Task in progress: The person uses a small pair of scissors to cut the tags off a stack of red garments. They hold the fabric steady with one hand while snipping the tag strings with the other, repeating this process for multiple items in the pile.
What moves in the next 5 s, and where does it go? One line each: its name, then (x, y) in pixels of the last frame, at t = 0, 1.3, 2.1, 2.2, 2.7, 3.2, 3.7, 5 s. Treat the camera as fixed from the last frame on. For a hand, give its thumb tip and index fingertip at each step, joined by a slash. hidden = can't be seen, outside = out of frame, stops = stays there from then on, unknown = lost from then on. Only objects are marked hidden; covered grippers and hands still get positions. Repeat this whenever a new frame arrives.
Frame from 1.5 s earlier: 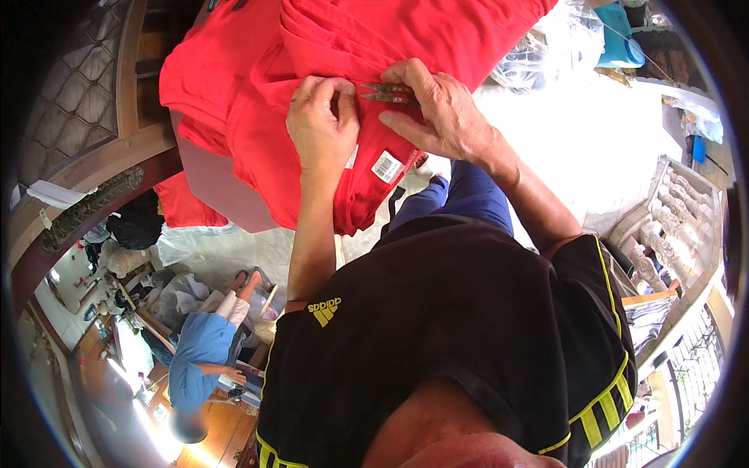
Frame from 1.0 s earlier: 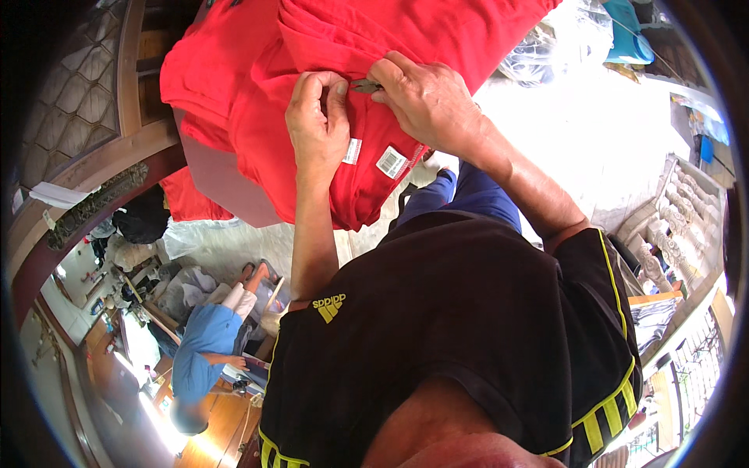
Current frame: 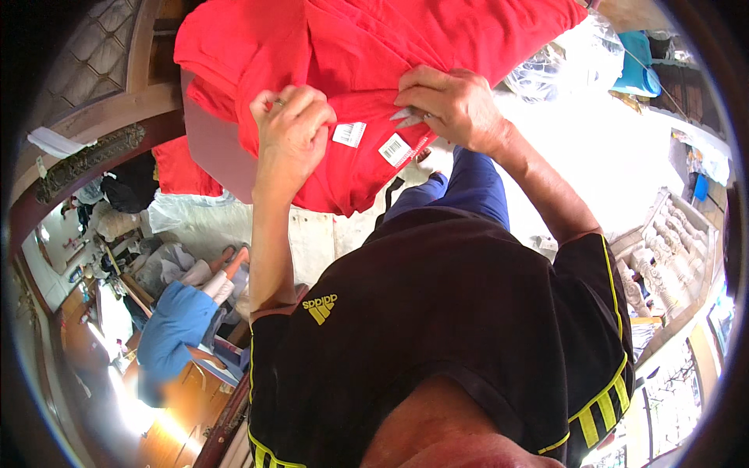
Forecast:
small metal thread snips: (410, 116) (393, 106) (424, 114) (425, 114) (427, 113) (427, 71) (431, 71) (420, 56)
red shirt with barcode labels: (363, 99) (365, 109) (366, 108) (368, 105) (375, 106) (379, 83) stops
left hand: (321, 123)/(327, 119) (354, 133)/(349, 135) (342, 125)/(339, 121) (327, 142)/(329, 141) (358, 120)/(355, 113) (371, 87)/(357, 71) (361, 94)/(357, 91) (353, 80)/(349, 64)
right hand: (413, 112)/(404, 98) (402, 115)/(398, 100) (417, 118)/(408, 100) (415, 119)/(408, 100) (410, 115)/(403, 95) (407, 81)/(412, 67) (407, 78)/(410, 66) (399, 73)/(395, 64)

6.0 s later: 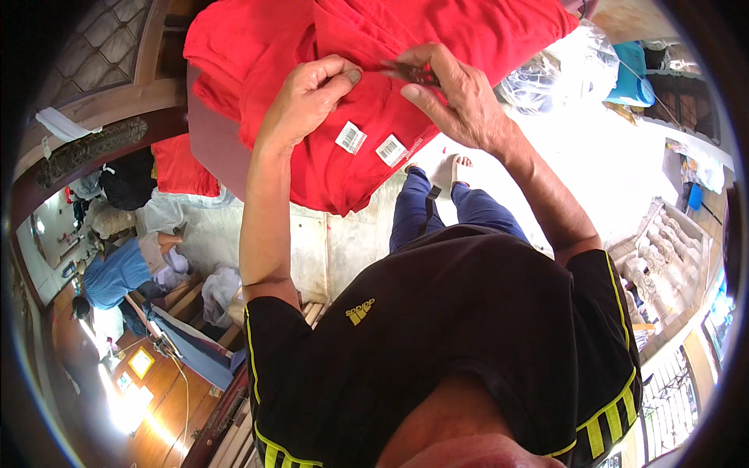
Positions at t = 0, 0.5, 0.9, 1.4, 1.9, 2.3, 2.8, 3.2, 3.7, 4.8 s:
small metal thread snips: (410, 74) (376, 85) (388, 77) (401, 69) (345, 54) (302, 62) (398, 97) (404, 87) (415, 54) (352, 88)
red shirt with barcode labels: (369, 96) (364, 104) (327, 74) (334, 97) (309, 109) (292, 115) (356, 91) (365, 102) (360, 95) (353, 111)
left hand: (357, 74)/(359, 85) (351, 74)/(362, 79) (410, 101)/(406, 90) (336, 142)/(326, 130) (253, 126)/(248, 122) (259, 100)/(259, 87) (329, 80)/(315, 62) (353, 88)/(342, 71) (331, 98)/(319, 90) (338, 89)/(339, 79)
right hand: (400, 87)/(403, 59) (387, 94)/(382, 77) (447, 34)/(434, 22) (377, 81)/(378, 71) (320, 77)/(324, 68) (285, 95)/(291, 81) (408, 91)/(392, 81) (409, 89)/(386, 81) (408, 69)/(389, 61) (360, 95)/(366, 83)

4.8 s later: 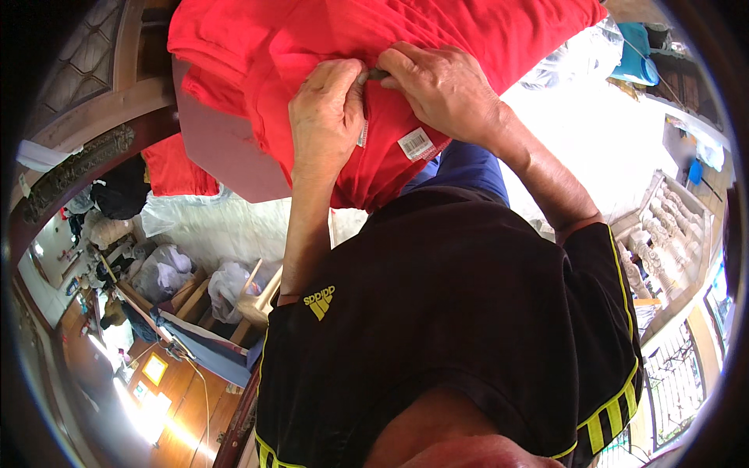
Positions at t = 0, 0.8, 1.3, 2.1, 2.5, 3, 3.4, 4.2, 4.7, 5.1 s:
small metal thread snips: (374, 74) (395, 67) (372, 58) (399, 48) (368, 56) (370, 67) (378, 62) (382, 52) (379, 44) (376, 44)
red shirt with barcode labels: (377, 99) (375, 95) (376, 91) (376, 87) (375, 89) (373, 93) (371, 94) (355, 92) (358, 80) (373, 78)
left hand: (357, 75)/(358, 64) (354, 61)/(351, 52) (351, 61)/(345, 58) (352, 58)/(349, 60) (346, 62)/(341, 65) (342, 68)/(338, 68) (336, 66)/(334, 68) (297, 146)/(302, 148) (372, 79)/(345, 67) (365, 70)/(355, 69)
right hand: (385, 81)/(391, 68) (405, 73)/(394, 51) (390, 66)/(382, 52) (398, 59)/(399, 40) (387, 62)/(377, 46) (379, 73)/(378, 56) (382, 70)/(380, 55) (389, 61)/(384, 49) (385, 53)/(384, 40) (381, 52)/(383, 38)

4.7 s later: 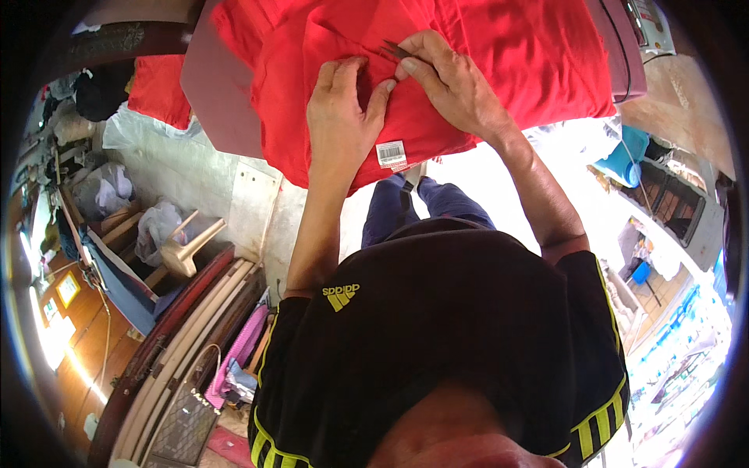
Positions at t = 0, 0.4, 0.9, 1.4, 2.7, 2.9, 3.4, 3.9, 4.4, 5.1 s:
small metal thread snips: (404, 54) (402, 53) (397, 67) (381, 69) (408, 85) (421, 86) (419, 82) (414, 127) (409, 109) (399, 109)
red shirt with barcode labels: (369, 76) (382, 80) (376, 86) (376, 93) (363, 90) (364, 86) (370, 79) (377, 98) stops
left hand: (382, 81)/(365, 59) (379, 70)/(371, 66) (355, 65)/(356, 64) (360, 69)/(361, 61) (329, 183)/(329, 175) (354, 131)/(348, 114) (330, 73)/(337, 62) (351, 115)/(355, 100) (362, 108)/(363, 106) (368, 118)/(368, 113)
right hand: (404, 64)/(410, 52) (402, 61)/(409, 51) (400, 77)/(405, 60) (383, 76)/(394, 64) (409, 94)/(408, 82) (411, 95)/(414, 78) (410, 91)/(409, 70) (420, 130)/(408, 109) (409, 120)/(412, 102) (408, 120)/(407, 103)

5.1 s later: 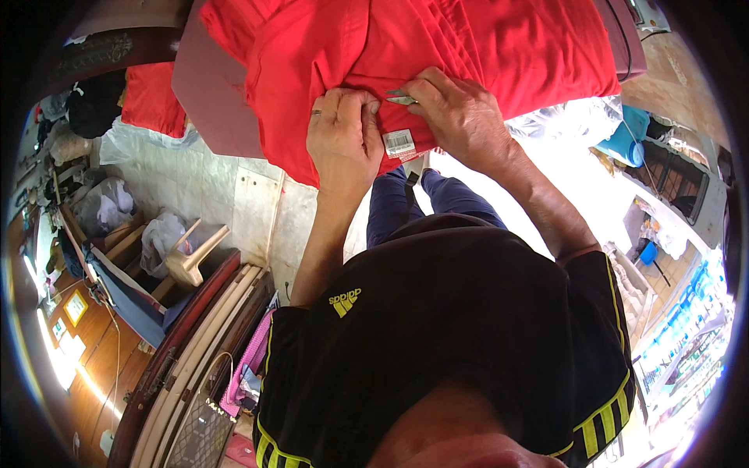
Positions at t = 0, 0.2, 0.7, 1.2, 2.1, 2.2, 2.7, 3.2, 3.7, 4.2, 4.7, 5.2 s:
small metal thread snips: (401, 97) (396, 94) (408, 88) (402, 83) (407, 79) (405, 80) (405, 96) (394, 97) (398, 93) (394, 93) stops
left hand: (369, 109)/(369, 104) (367, 108)/(366, 103) (340, 112)/(338, 101) (354, 103)/(350, 104) (352, 138)/(347, 131) (355, 132)/(347, 121) (364, 109)/(359, 107) (362, 106)/(360, 104) (372, 110)/(360, 104) (369, 109)/(362, 103) (364, 106)/(360, 106) (352, 102)/(349, 97)
right hand: (411, 108)/(409, 90) (405, 106)/(405, 90) (409, 98)/(409, 78) (402, 91)/(408, 77) (405, 92)/(409, 75) (405, 92)/(408, 74) (411, 106)/(404, 87) (410, 107)/(402, 90) (412, 106)/(401, 88) (407, 106)/(400, 86) (403, 108)/(393, 86) (405, 102)/(392, 84)

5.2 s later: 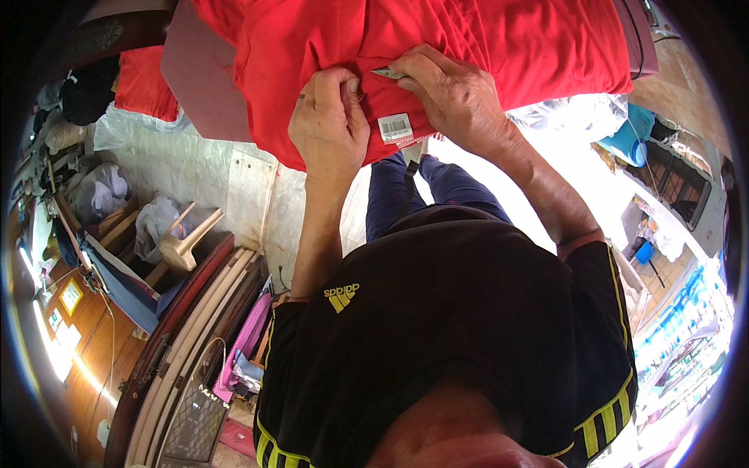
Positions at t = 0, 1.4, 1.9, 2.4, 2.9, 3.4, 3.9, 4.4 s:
small metal thread snips: (390, 74) (434, 77) (450, 61) (474, 57) (475, 61) (430, 73) (443, 73) (415, 74)
red shirt with barcode labels: (365, 70) (374, 70) (389, 66) (395, 66) (394, 69) (382, 65) (384, 65) (372, 60)
left hand: (349, 83)/(346, 77) (355, 96)/(353, 89) (368, 80)/(367, 69) (358, 86)/(357, 78) (362, 94)/(357, 93) (371, 93)/(358, 67) (373, 86)/(361, 64) (363, 83)/(354, 77)
right hand: (406, 85)/(392, 65) (425, 84)/(415, 56) (429, 75)/(424, 52) (443, 71)/(436, 48) (444, 70)/(440, 52) (418, 90)/(426, 60) (424, 83)/(430, 55) (417, 85)/(415, 67)

